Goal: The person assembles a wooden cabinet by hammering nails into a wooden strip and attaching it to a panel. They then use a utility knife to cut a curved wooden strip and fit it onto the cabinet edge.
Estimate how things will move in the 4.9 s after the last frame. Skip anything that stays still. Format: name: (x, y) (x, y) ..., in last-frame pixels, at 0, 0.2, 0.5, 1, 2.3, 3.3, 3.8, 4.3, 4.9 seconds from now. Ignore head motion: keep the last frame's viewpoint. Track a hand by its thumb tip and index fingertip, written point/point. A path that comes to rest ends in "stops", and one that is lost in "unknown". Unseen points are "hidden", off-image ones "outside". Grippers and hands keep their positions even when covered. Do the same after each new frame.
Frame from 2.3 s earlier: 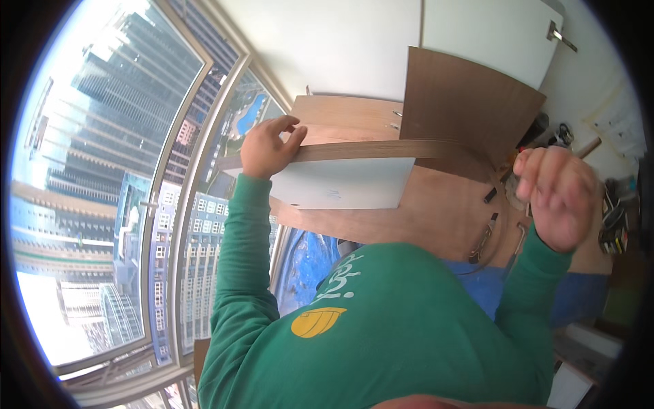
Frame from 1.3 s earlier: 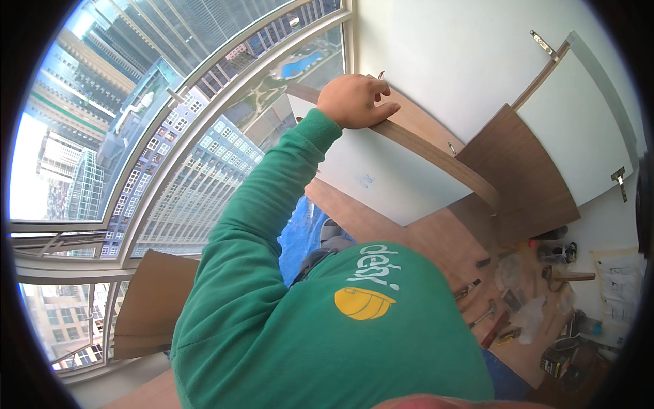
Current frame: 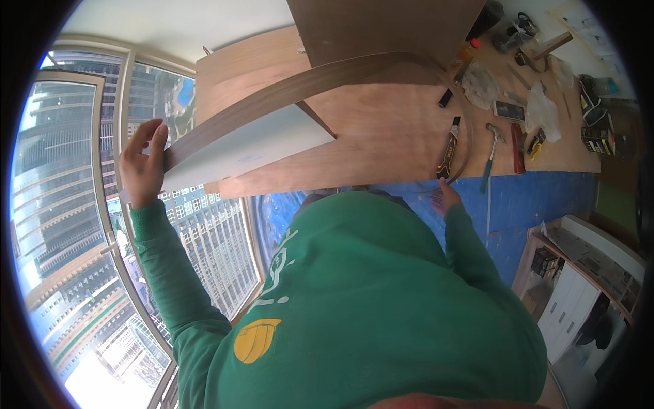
white and wood-grain cabinet panel: (255, 146) (260, 147) (262, 150) (256, 149) (248, 154) (235, 161) (208, 175) (207, 170) (206, 160)
long wood-grain edge strip: (332, 75) (337, 79) (351, 78) (380, 61) (333, 85) (284, 106) (223, 136) (223, 133) (219, 127)
claw hammer with green handle: (492, 153) (492, 153) (492, 153) (492, 153) (492, 153) (559, 179) (316, 100) (333, 81) (268, 94)
left hand: (162, 126)/(159, 120) (162, 132)/(158, 125) (161, 136)/(158, 129) (159, 136)/(156, 128) (165, 132)/(162, 130) (186, 178)/(174, 153) (173, 187)/(161, 169) (177, 183)/(165, 160) (175, 178)/(162, 157)
right hand: (442, 178)/(438, 186) (440, 176)/(435, 183) (445, 178)/(442, 180) (464, 145)/(459, 148) (479, 168)/(481, 174) (540, 173)/(531, 169) (326, 133)/(323, 136) (341, 99)/(344, 121) (271, 122)/(289, 142)

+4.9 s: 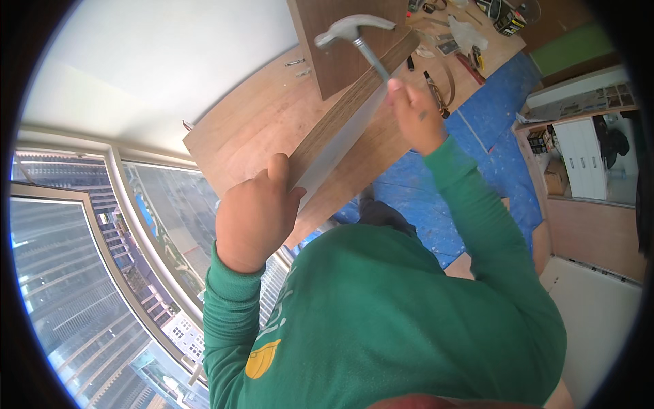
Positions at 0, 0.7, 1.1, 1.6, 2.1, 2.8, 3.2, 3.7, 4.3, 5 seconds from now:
white and wood-grain cabinet panel: (342, 141) (337, 141) (308, 188) (309, 178) (315, 175) (319, 176) (314, 176) (314, 176) (314, 164) (311, 171)
long wood-grain edge strip: (353, 100) (344, 100) (320, 145) (305, 151) (312, 145) (321, 154) (318, 156) (315, 162) (316, 148) (313, 158)
claw hammer with green handle: (378, 65) (383, 51) (391, 66) (327, 134) (259, 232) (260, 255) (261, 255) (262, 236) (257, 229) (318, 142)
left hand: (295, 194)/(275, 172) (300, 193)/(282, 161) (271, 273)/(263, 186) (286, 226)/(279, 209) (291, 225)/(277, 205) (300, 231)/(290, 211) (296, 231)/(286, 206) stops
right hand: (388, 85)/(391, 106) (396, 63)/(400, 91) (400, 75)/(404, 103) (342, 151)/(357, 177) (283, 248)/(310, 250) (282, 265)/(297, 260) (282, 263)/(295, 259) (284, 247)/(306, 253) (282, 236)/(305, 242) (333, 165)/(353, 191)

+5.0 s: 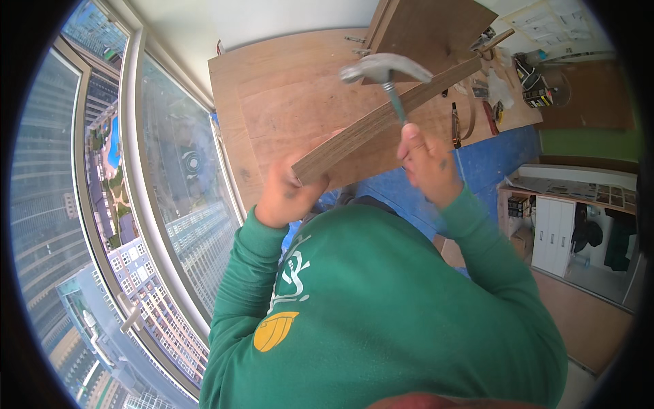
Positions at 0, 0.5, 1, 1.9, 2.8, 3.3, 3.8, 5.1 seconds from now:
white and wood-grain cabinet panel: (380, 123) (388, 124) (365, 129) (388, 123) (377, 125) (387, 114) (394, 123) (384, 130)
long wood-grain edge strip: (388, 112) (398, 112) (388, 110) (400, 109) (392, 107) (400, 103) (408, 112) (393, 117)
claw hammer with green handle: (395, 102) (338, 144) (368, 121) (293, 178) (459, 70) (490, 58) (482, 63) (410, 96)
left hand: (334, 174)/(336, 145) (331, 181)/(335, 155) (324, 173)/(331, 140) (331, 181)/(333, 153) (312, 191)/(333, 146) (316, 179)/(333, 138) (316, 185)/(340, 146) (334, 174)/(349, 134)
right hand: (402, 127)/(400, 160) (367, 157)/(367, 180) (382, 145)/(379, 175) (324, 197)/(333, 210) (464, 80)/(456, 107) (493, 64)/(483, 84) (483, 74)/(478, 97) (416, 122)/(419, 156)

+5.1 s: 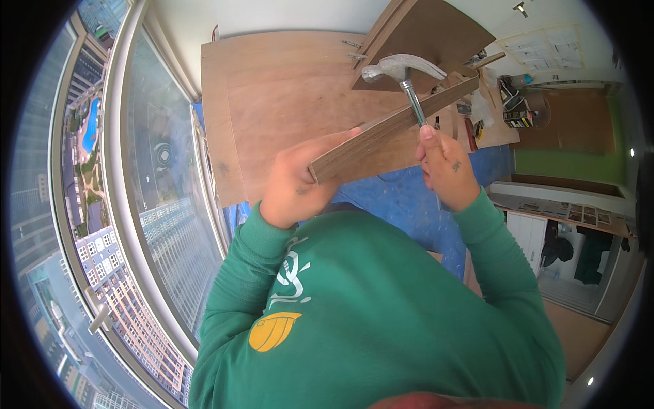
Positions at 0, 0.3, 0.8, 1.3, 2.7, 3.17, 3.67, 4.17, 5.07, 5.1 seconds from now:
white and wood-grain cabinet panel: (388, 133) (395, 131) (395, 131) (397, 128) (383, 115) (383, 117) (392, 112) (403, 131) (390, 138) (390, 137)
long wood-grain edge strip: (399, 122) (405, 120) (406, 124) (408, 122) (401, 119) (405, 122) (406, 114) (418, 121) (410, 116) (409, 115)
claw hammer with green handle: (415, 104) (350, 136) (318, 165) (329, 160) (442, 100) (422, 104) (472, 82) (504, 106) (484, 127) (487, 127)
left hand: (332, 173)/(353, 133) (335, 179)/(355, 139) (351, 178)/(362, 137) (342, 178)/(361, 139) (329, 178)/(356, 134) (325, 180)/(355, 137) (318, 180)/(345, 138) (320, 182)/(346, 149) (309, 183)/(324, 151) (309, 183)/(324, 151)
right hand: (419, 130)/(415, 163) (366, 161)/(373, 191) (338, 190)/(350, 211) (351, 182)/(360, 202) (444, 119)/(438, 150) (430, 125)/(427, 152) (474, 91)/(470, 116) (502, 113)/(491, 117) (480, 137)/(471, 146) (483, 138)/(473, 145)

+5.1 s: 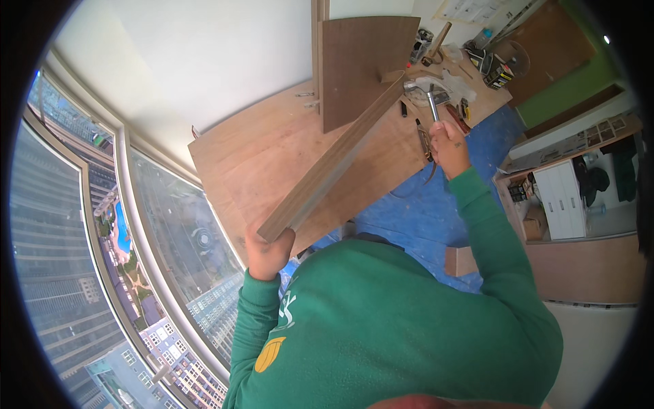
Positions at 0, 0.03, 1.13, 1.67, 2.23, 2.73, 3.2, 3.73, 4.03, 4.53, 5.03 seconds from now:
white and wood-grain cabinet panel: (337, 170) (336, 169) (339, 166) (334, 164) (330, 166) (329, 166) (329, 167) (319, 173) (310, 183) (317, 166) (313, 170)
long wood-grain edge strip: (345, 143) (345, 143) (346, 137) (339, 138) (335, 138) (334, 137) (333, 139) (323, 142) (324, 136) (317, 145) (311, 150)
claw hammer with green handle: (433, 109) (436, 108) (440, 98) (436, 97) (426, 102) (412, 114) (400, 128) (382, 144) (361, 167) (328, 213) (326, 218)
left hand: (285, 233)/(287, 204) (285, 233)/(287, 204) (291, 227)/(288, 194) (284, 229)/(287, 187) (286, 229)/(285, 187) (284, 228)/(283, 186) (284, 228)/(283, 186) (281, 222)/(285, 182) (283, 220)/(288, 179) (292, 211)/(288, 174) (288, 214)/(288, 172)
right hand: (435, 121)/(430, 134) (437, 120)/(432, 132) (438, 105)/(435, 112) (433, 109)/(431, 99) (423, 117)/(421, 106) (416, 130)/(415, 116) (403, 146)/(402, 131) (390, 161)/(386, 139) (371, 182)/(359, 159) (344, 219)/(323, 201) (339, 220)/(316, 204)

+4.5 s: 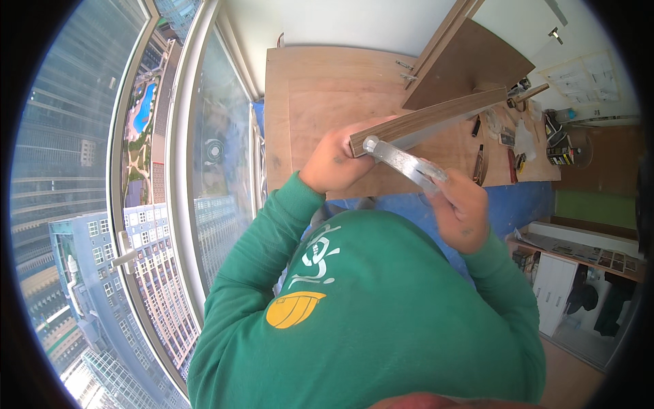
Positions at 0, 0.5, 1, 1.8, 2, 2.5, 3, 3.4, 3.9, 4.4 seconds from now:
white and wood-grain cabinet panel: (424, 131) (421, 131) (437, 125) (430, 128) (430, 130) (443, 125) (401, 145) (429, 121) (395, 143) (407, 139)
long wood-grain edge strip: (434, 113) (430, 114) (441, 115) (437, 119) (437, 121) (444, 118) (449, 110) (440, 111) (445, 103) (462, 102)
claw hammer with green handle: (419, 177) (414, 180) (435, 175) (420, 172) (413, 177) (431, 172) (439, 150) (420, 158) (427, 142) (458, 138)
left hand: (375, 157)/(393, 122) (370, 158)/(395, 120) (368, 165)/(395, 128) (369, 166)/(398, 131) (370, 166)/(398, 130) (370, 165)/(395, 131) (366, 161)/(388, 125) (363, 156)/(388, 121) stops
right hand: (429, 190)/(423, 163) (424, 189)/(415, 162) (433, 190)/(427, 168) (427, 189)/(418, 167) (422, 190)/(413, 170) (430, 185)/(425, 162) (445, 172)/(439, 152) (430, 173)/(424, 152) (432, 162)/(425, 137) (461, 157)/(457, 142)

